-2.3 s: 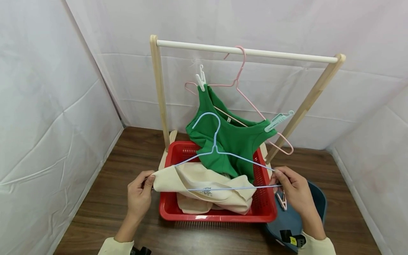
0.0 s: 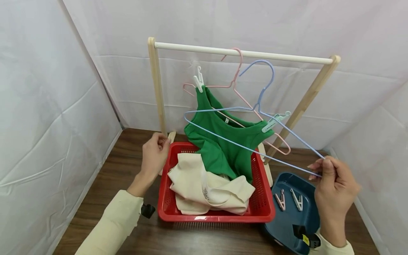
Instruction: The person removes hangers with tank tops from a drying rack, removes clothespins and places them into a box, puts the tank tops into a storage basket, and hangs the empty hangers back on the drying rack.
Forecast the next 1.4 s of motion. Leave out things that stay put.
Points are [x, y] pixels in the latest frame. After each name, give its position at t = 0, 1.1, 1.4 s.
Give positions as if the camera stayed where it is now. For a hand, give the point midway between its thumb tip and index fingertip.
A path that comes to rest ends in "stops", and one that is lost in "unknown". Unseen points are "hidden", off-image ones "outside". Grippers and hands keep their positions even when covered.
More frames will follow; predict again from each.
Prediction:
blue wire hanger: [252, 126] [232, 108] [226, 102]
left hand: [172, 138] [166, 108] [166, 108]
right hand: [320, 157] [297, 138] [289, 131]

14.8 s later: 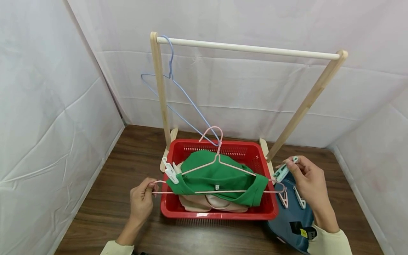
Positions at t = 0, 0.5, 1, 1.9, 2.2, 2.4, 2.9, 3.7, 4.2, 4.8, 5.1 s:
green tank top: [217, 178] [218, 178] [218, 178] [217, 178] [218, 178] [217, 178] [217, 178] [217, 178] [210, 173] [230, 179] [230, 179]
mint green clothespin: [284, 171] [299, 178] [299, 188] [290, 207] [282, 213] stops
right hand: [284, 162] [299, 169] [298, 176] [286, 196] [286, 198] [289, 193] [288, 182] [241, 176] [202, 177] [178, 171] [175, 169]

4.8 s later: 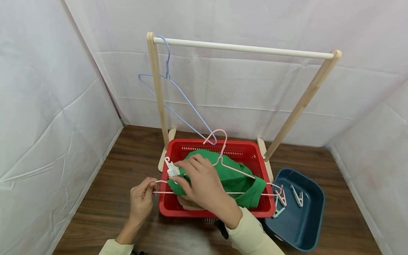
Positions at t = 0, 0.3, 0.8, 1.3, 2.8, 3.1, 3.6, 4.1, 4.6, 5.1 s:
green tank top: [228, 178] [228, 179] [227, 179] [224, 178] [223, 180] [226, 180] [210, 170] [211, 179] [217, 180] [217, 180]
white hooked clothespin: [172, 170] [172, 169] [171, 170] [171, 169] [173, 172] [176, 172] [197, 176] [226, 169] [263, 165] [280, 167]
right hand: [176, 170] [173, 168] [172, 169] [172, 171] [173, 169] [177, 171] [197, 176] [227, 170] [266, 163] [282, 168]

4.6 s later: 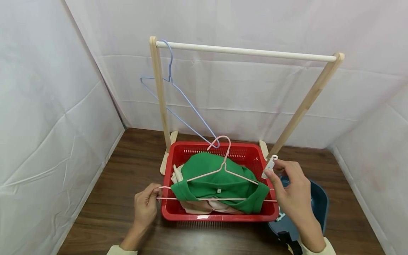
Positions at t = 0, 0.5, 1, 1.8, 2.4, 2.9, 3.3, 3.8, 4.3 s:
pink wire hanger: [222, 181] [222, 181] [223, 180] [222, 180] [223, 180] [221, 177] [219, 175] [216, 176] [207, 175]
white hooked clothespin: [270, 167] [285, 169] [299, 179] [304, 192] [290, 207] stops
left hand: [165, 186] [165, 186] [165, 186] [165, 186] [165, 186] [163, 186] [161, 185] [158, 185] [150, 188]
right hand: [268, 166] [285, 171] [296, 177] [300, 185] [296, 181] [267, 178] [260, 179] [272, 179] [281, 179]

